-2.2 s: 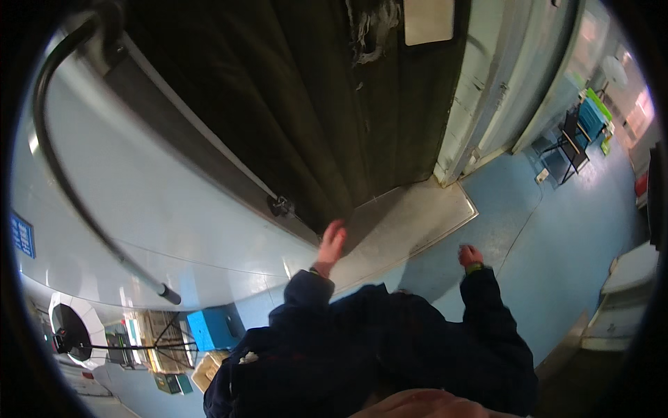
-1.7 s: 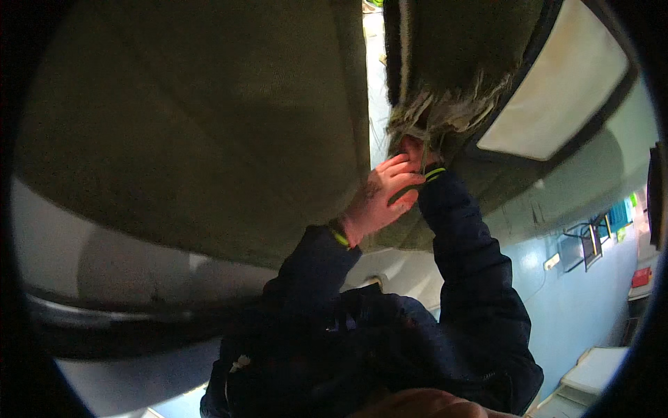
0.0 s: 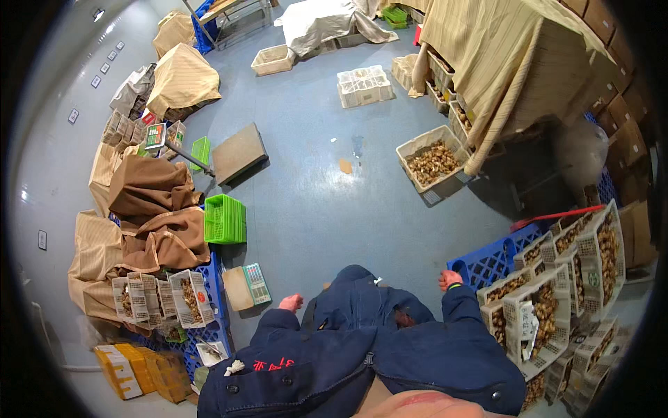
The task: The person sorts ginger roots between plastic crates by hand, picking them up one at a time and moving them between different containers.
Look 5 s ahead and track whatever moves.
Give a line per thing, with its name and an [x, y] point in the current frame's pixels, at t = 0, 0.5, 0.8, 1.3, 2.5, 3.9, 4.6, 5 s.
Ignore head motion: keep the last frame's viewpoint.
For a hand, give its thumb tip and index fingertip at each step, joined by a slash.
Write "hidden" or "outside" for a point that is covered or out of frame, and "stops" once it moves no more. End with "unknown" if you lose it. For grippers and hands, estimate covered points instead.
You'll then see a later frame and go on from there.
left hand: [302, 292]/[305, 297] [299, 193]/[304, 198] [305, 137]/[307, 143] [301, 112]/[305, 114] [365, 0]/[362, 3] outside outside outside
right hand: [443, 271]/[443, 274] [430, 183]/[430, 185] [427, 153]/[427, 156] [390, 52]/[390, 54] [421, 19]/[428, 21] outside outside unknown

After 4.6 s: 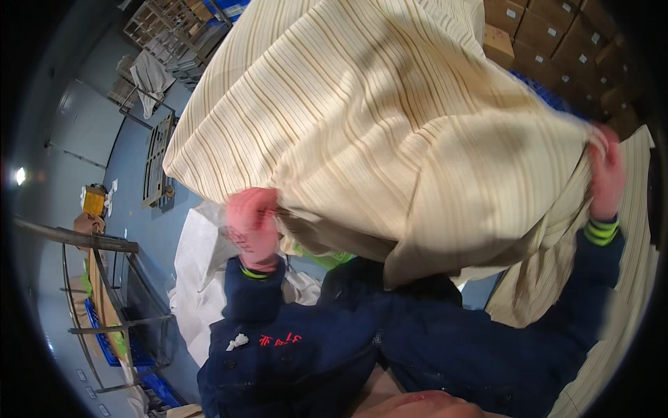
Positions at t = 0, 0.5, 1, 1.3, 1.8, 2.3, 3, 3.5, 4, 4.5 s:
beige striped cloth cover: [376, 136] [273, 95] [323, 102] [285, 53] [319, 46] [281, 65] [293, 31] [294, 34] [262, 44] [262, 44]
left hand: [269, 203]/[270, 194] [108, 74]/[106, 70] [275, 145]/[265, 106] [152, 42]/[156, 23] [212, 59]/[214, 53] [188, 56]/[191, 46] [229, 27]/[235, 13] [255, 51]/[252, 44] [221, 142]/[216, 119] [242, 169]/[236, 148]

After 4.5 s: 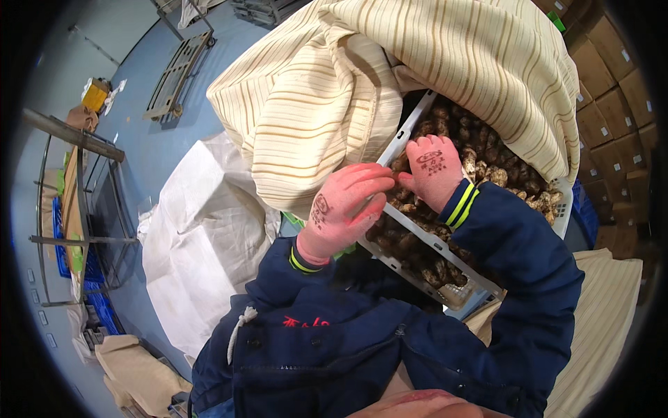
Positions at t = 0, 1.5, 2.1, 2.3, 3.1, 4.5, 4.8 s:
white plastic crate of ginger: [475, 188] [475, 188] [475, 188] [475, 188] [475, 188] [469, 209] [469, 207]
handwritten cardboard label: hidden [451, 191] [475, 185] [506, 173] [517, 195] stops
thick pale ginger root: hidden [414, 153] [398, 145] [405, 149] [410, 159] [406, 180] [406, 180]
long brown ginger root: hidden hidden hidden [491, 225] [475, 174] [463, 213] [463, 213]
left hand: [382, 202]/[391, 182] [423, 179]/[426, 170] [410, 180]/[409, 155] [426, 183]/[425, 165] [430, 186]/[416, 164] [398, 141]/[389, 126] [397, 150]/[392, 138]
right hand: [404, 176]/[417, 158] [449, 222]/[460, 175] [490, 179]/[491, 154] [531, 167]/[537, 151] [501, 204]/[503, 182] [551, 238]/[548, 232] [553, 233]/[550, 227]

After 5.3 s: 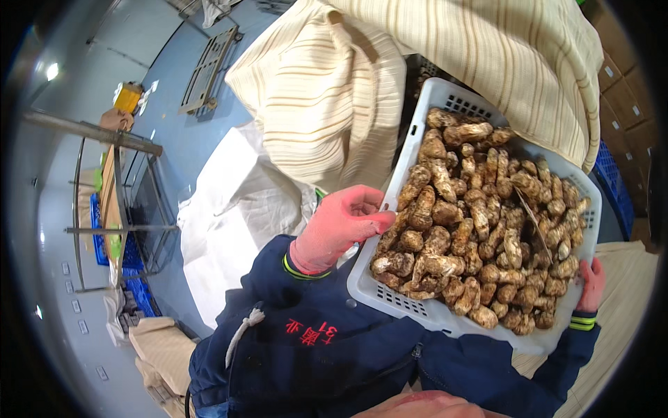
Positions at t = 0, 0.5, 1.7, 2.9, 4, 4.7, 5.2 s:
beige striped cloth cover: [397, 52] hidden [511, 128] [522, 124] stops
white plastic crate of ginger: [480, 219] [452, 223] [332, 90] [407, 113] stops
white-tipped ginger root: hidden hidden hidden hidden hidden [494, 184] [458, 218]
left hand: [384, 220]/[381, 206] [268, 181]/[282, 160] [197, 117]/[194, 104] [381, 211]/[390, 211] [398, 207]/[407, 208] [443, 200]/[449, 203] [451, 209]/[453, 200]
right hand: [584, 258]/[581, 252] [602, 223]/[599, 203] [527, 156]/[529, 154] [477, 161]/[469, 147] [493, 169]/[479, 144] [511, 194]/[502, 182] [467, 235]/[470, 207]

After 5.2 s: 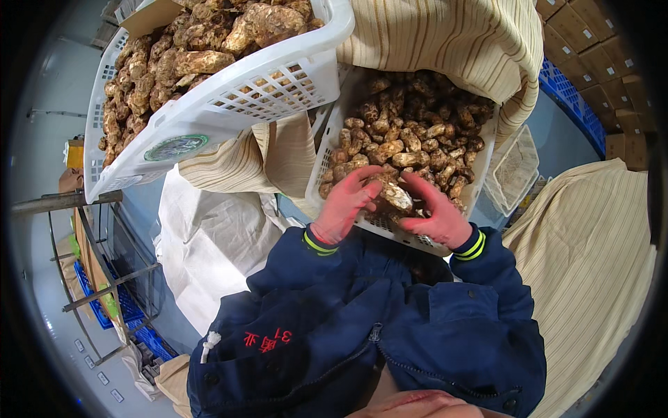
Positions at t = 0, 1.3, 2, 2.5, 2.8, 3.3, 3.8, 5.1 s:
left hand: [376, 185]/[381, 170] [366, 189]/[366, 173] [369, 181]/[371, 165] [361, 180]/[364, 163] [369, 178]/[373, 165] [367, 178]/[371, 165] [367, 180]/[370, 168] [406, 122]/[391, 93]
right hand: [408, 214]/[406, 175] [412, 147]/[415, 121] [436, 93]/[435, 83] [413, 107]/[415, 94] [410, 108]/[412, 94] [418, 105]/[411, 101] [418, 116]/[411, 97] [499, 168]/[489, 157]

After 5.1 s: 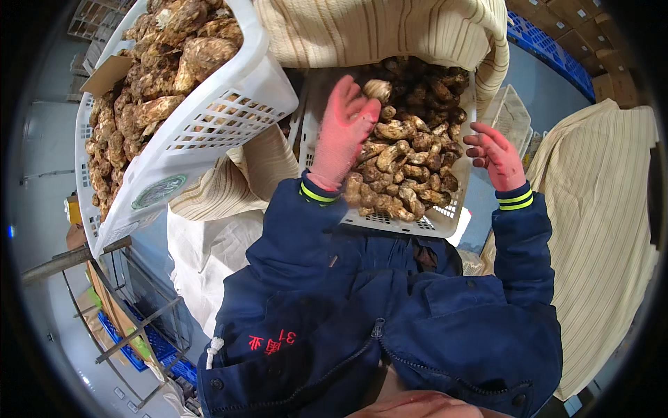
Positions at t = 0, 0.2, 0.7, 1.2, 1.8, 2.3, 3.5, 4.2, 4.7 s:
slender tan ginger root: hidden hidden [348, 153] [328, 156] [321, 159] hidden hidden hidden hidden
long pale ginger root: hidden hidden hidden hidden hidden hidden hidden [394, 133] [364, 142]
tan ginger root: hidden hidden hidden hidden hidden hidden [365, 167] [364, 164] [344, 173]
left hand: [372, 112]/[353, 85] [391, 136]/[377, 102] [344, 162]/[343, 145] [330, 166]/[319, 149] [327, 170]/[318, 153] [367, 156]/[356, 132] [362, 204]/[363, 193] [368, 180]/[358, 157] [335, 171]/[333, 162]
right hand: [483, 135]/[471, 126] [449, 161]/[452, 135] [433, 104]/[436, 77] [424, 118]/[423, 101] [405, 132]/[394, 112] [421, 101]/[419, 79] [377, 134]/[377, 113] [407, 116]/[397, 112] [392, 123]/[387, 110]

